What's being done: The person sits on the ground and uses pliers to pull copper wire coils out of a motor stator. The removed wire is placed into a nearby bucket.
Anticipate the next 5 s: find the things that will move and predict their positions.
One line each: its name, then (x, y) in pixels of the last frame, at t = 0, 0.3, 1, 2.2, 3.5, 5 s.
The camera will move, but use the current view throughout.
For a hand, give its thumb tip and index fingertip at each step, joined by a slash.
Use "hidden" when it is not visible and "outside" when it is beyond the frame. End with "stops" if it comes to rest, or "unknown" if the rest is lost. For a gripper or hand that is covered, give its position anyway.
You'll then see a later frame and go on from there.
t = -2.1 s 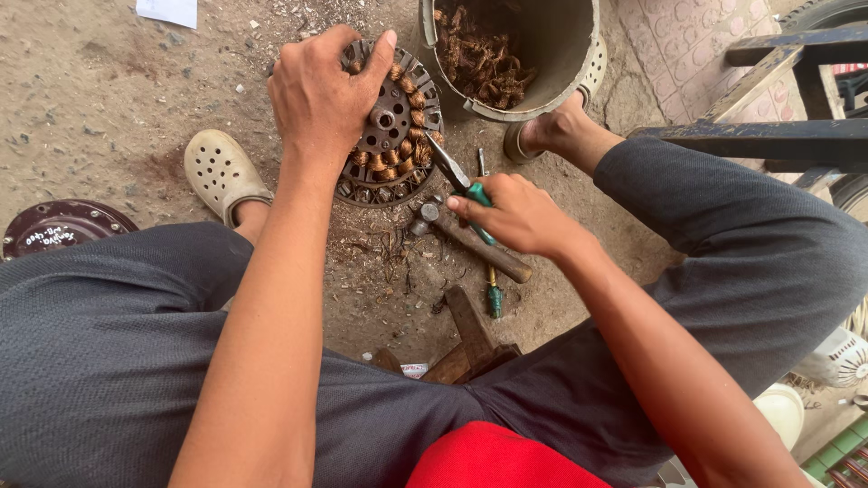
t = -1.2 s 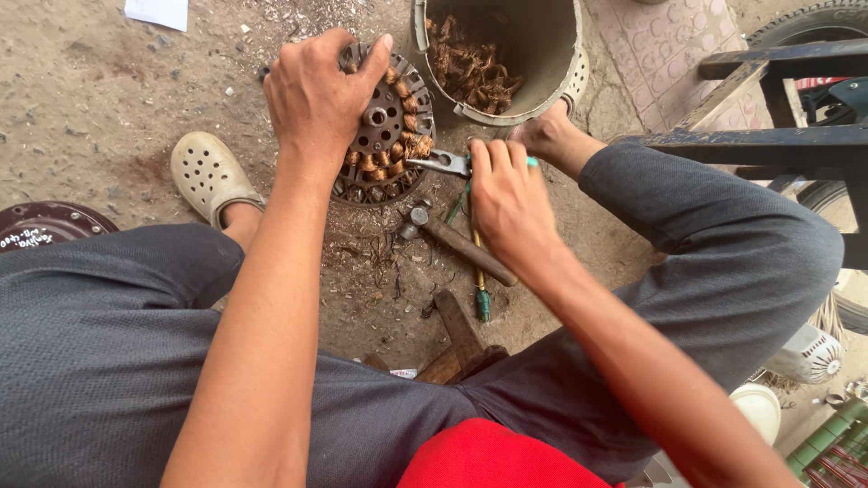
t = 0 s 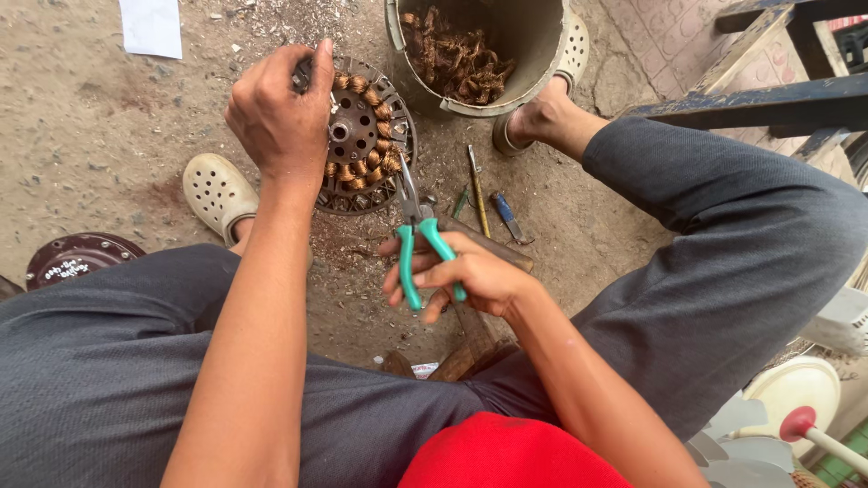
motor stator with copper coils: (345, 130) (342, 125) (347, 124) (353, 134) (355, 107) (356, 118)
green-handled needle-nose pliers: (419, 228) (427, 211) (454, 227) (439, 205) (447, 187) (443, 203)
left hand: (322, 44)/(306, 54) (321, 37)/(305, 51) (327, 40)/(315, 52) (331, 48)/(320, 58) (364, 34)/(331, 34) (376, 44)/(337, 58)
right hand: (421, 283)/(385, 249) (449, 252)/(429, 207) (476, 266)/(426, 239) (475, 220)/(432, 244) (476, 198)/(410, 223) (454, 196)/(392, 200)

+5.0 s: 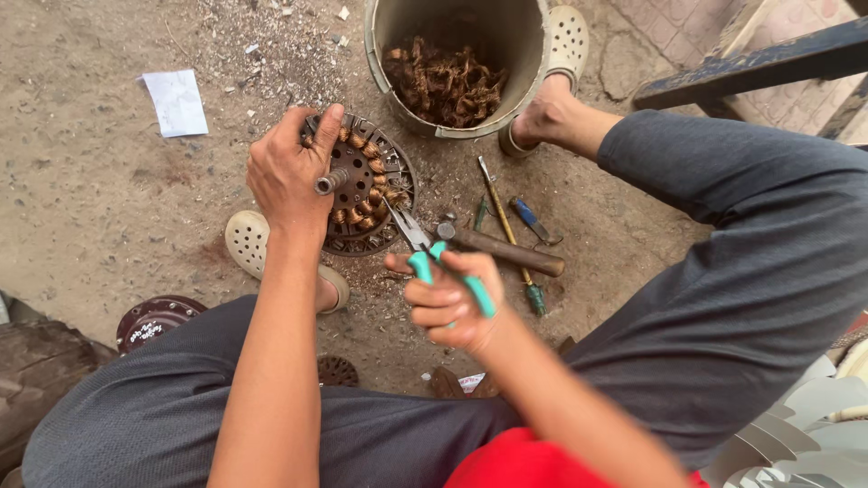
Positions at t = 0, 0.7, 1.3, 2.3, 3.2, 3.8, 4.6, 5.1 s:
motor stator with copper coils: (345, 176) (348, 177) (352, 174) (365, 174) (369, 155) (360, 142) (352, 145) (352, 149)
green-handled needle-nose pliers: (427, 252) (454, 227) (440, 201) (464, 200) (477, 198) (461, 187) (459, 180) (471, 180)
left hand: (344, 108)/(319, 123) (339, 118)/(313, 121) (338, 116)/(310, 130) (322, 166)/(304, 170) (338, 133)/(314, 136) (317, 104)/(307, 119) (305, 114)/(301, 132) (309, 126)/(301, 140)
right hand: (439, 243)/(377, 260) (466, 262)/(475, 194) (469, 203)/(452, 177) (453, 209)/(472, 194) (464, 238)/(489, 227) (472, 216)/(460, 168) (479, 195)/(484, 162) (475, 210)/(491, 196)

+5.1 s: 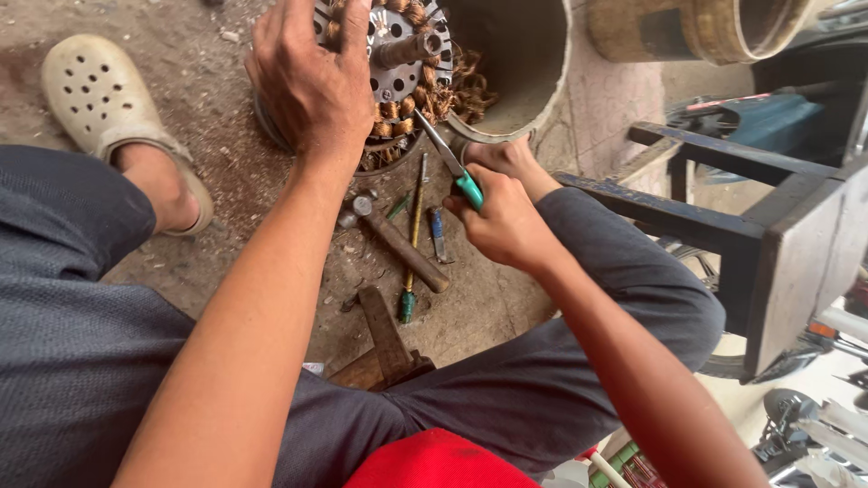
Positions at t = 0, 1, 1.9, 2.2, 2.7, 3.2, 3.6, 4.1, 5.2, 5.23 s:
motor stator with copper coils: (384, 60) (381, 80) (367, 76) (366, 80) (359, 84) (359, 76) (364, 95) (347, 94) (387, 102) (382, 108)
green-handled needle-nose pliers: (458, 174) (424, 211) (407, 196) (417, 190) (412, 223) (391, 198) (397, 206) (402, 199) (438, 236) (440, 242)
left hand: outside/(329, 2) (361, 20)/(333, 0) (356, 16)/outside (357, 19)/(332, 3) (366, 5)/outside (389, 14)/outside (395, 50)/(343, 18) outside/(360, 36) (528, 91)/(472, 135) (526, 88)/(467, 134)
right hand: (447, 202)/(464, 198) (442, 279)/(428, 249) (417, 228)/(415, 215) (428, 218)/(437, 192) (408, 265)/(431, 211) (398, 221)/(409, 216) (390, 236)/(413, 221) (392, 213)/(415, 215) (449, 280)/(459, 261) (452, 281)/(461, 263)

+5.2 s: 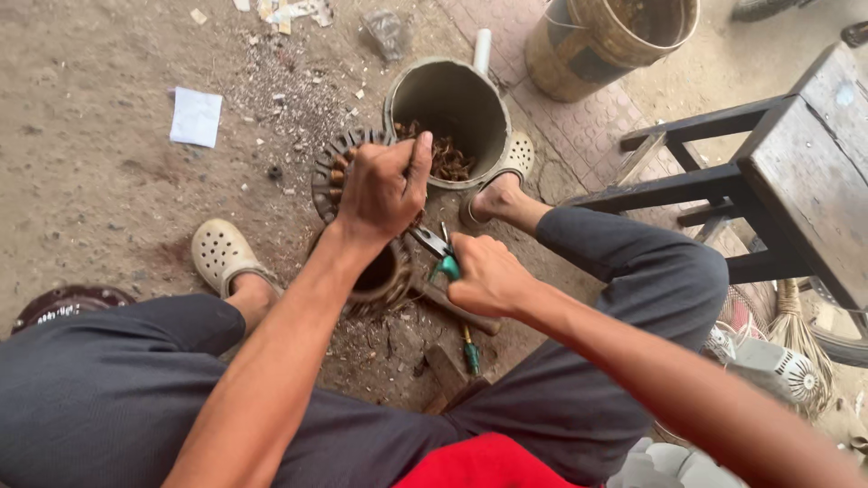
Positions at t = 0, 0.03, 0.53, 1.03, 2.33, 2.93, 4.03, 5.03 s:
motor stator with copper coils: (364, 183) (363, 187) (404, 225) (392, 244) (381, 194) (403, 195) (452, 240) (416, 233)
green-handled needle-nose pliers: (442, 255) (445, 258) (452, 275) (441, 275) (446, 289) (476, 286) (490, 324) (501, 252)
left hand: (428, 143)/(417, 179) (427, 142)/(415, 180) (403, 142)/(400, 181) (385, 134)/(387, 174) (469, 189)/(451, 200) (463, 131)/(445, 184) (395, 126)/(393, 186) (393, 83)/(376, 142)
right hand: (462, 280)/(465, 266) (464, 280)/(467, 267) (455, 298)/(462, 274) (446, 307)/(452, 281) (463, 295)/(474, 276) (472, 310)/(483, 286) (483, 376)/(477, 342) (566, 298)/(560, 230)

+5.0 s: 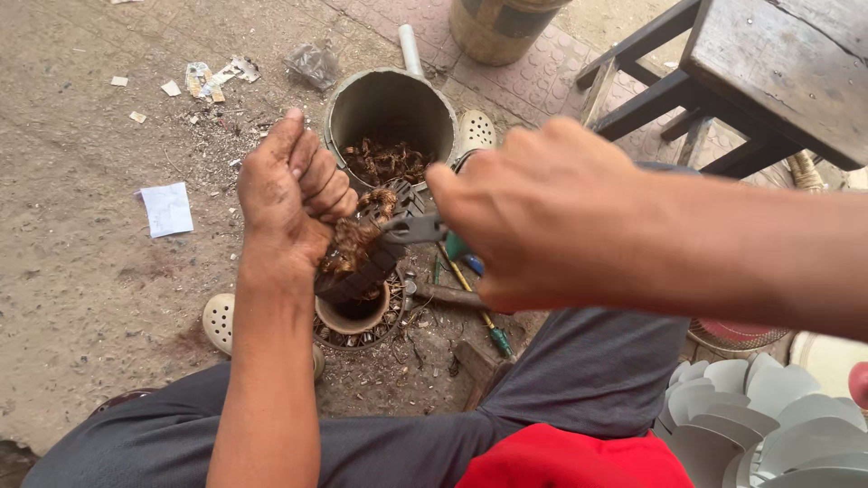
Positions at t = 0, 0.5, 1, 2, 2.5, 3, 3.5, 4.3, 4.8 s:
motor stator with copper coils: (366, 241) (360, 232) (316, 212) (308, 217) (323, 237) (356, 263) (309, 205) (234, 97) (205, 61)
green-handled needle-nose pliers: (441, 232) (467, 219) (487, 223) (514, 239) (500, 361) (476, 392) (450, 378) (239, 347) (166, 331)
left hand: (287, 109)/(289, 171) (261, 106)/(280, 169) (259, 98)/(324, 171) (378, 101)/(407, 159) (420, 161)/(402, 232) (375, 201)/(307, 143) (247, 194)/(259, 150) (162, 98)/(196, 54) (136, 78)/(168, 38)
right hand: (516, 254)/(493, 189) (549, 259)/(493, 185) (533, 234)/(504, 166) (511, 270)/(534, 257) (536, 430)/(521, 420) (506, 470)/(478, 442) (482, 464)/(465, 418) (248, 186)/(253, 160) (101, 341)/(141, 262)

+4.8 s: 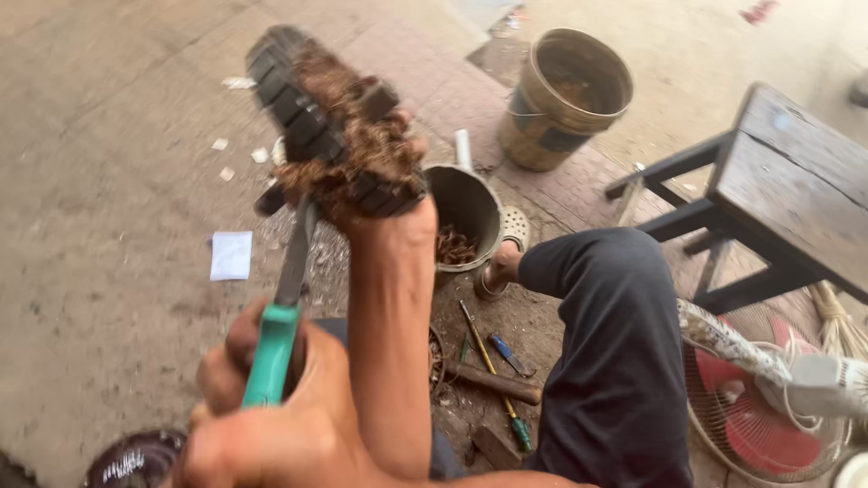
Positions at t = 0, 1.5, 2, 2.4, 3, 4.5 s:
motor stator with copper coils: (336, 125) (375, 208) (374, 225) (372, 218) (400, 214) (430, 241)
green-handled needle-nose pliers: (281, 319) (477, 321) (458, 300) (448, 284) (483, 297) (471, 389)
left hand: (288, 130)/(314, 106) (391, 162)/(339, 167) (391, 167)/(333, 186) (400, 186)/(331, 180) (429, 165)/(368, 172) (417, 201)/(421, 177)
right hand: (245, 314)/(270, 262) (483, 352)/(465, 314) (454, 320)/(456, 263) (463, 307)/(461, 264) (474, 316)/(490, 332) (433, 466)/(453, 455)

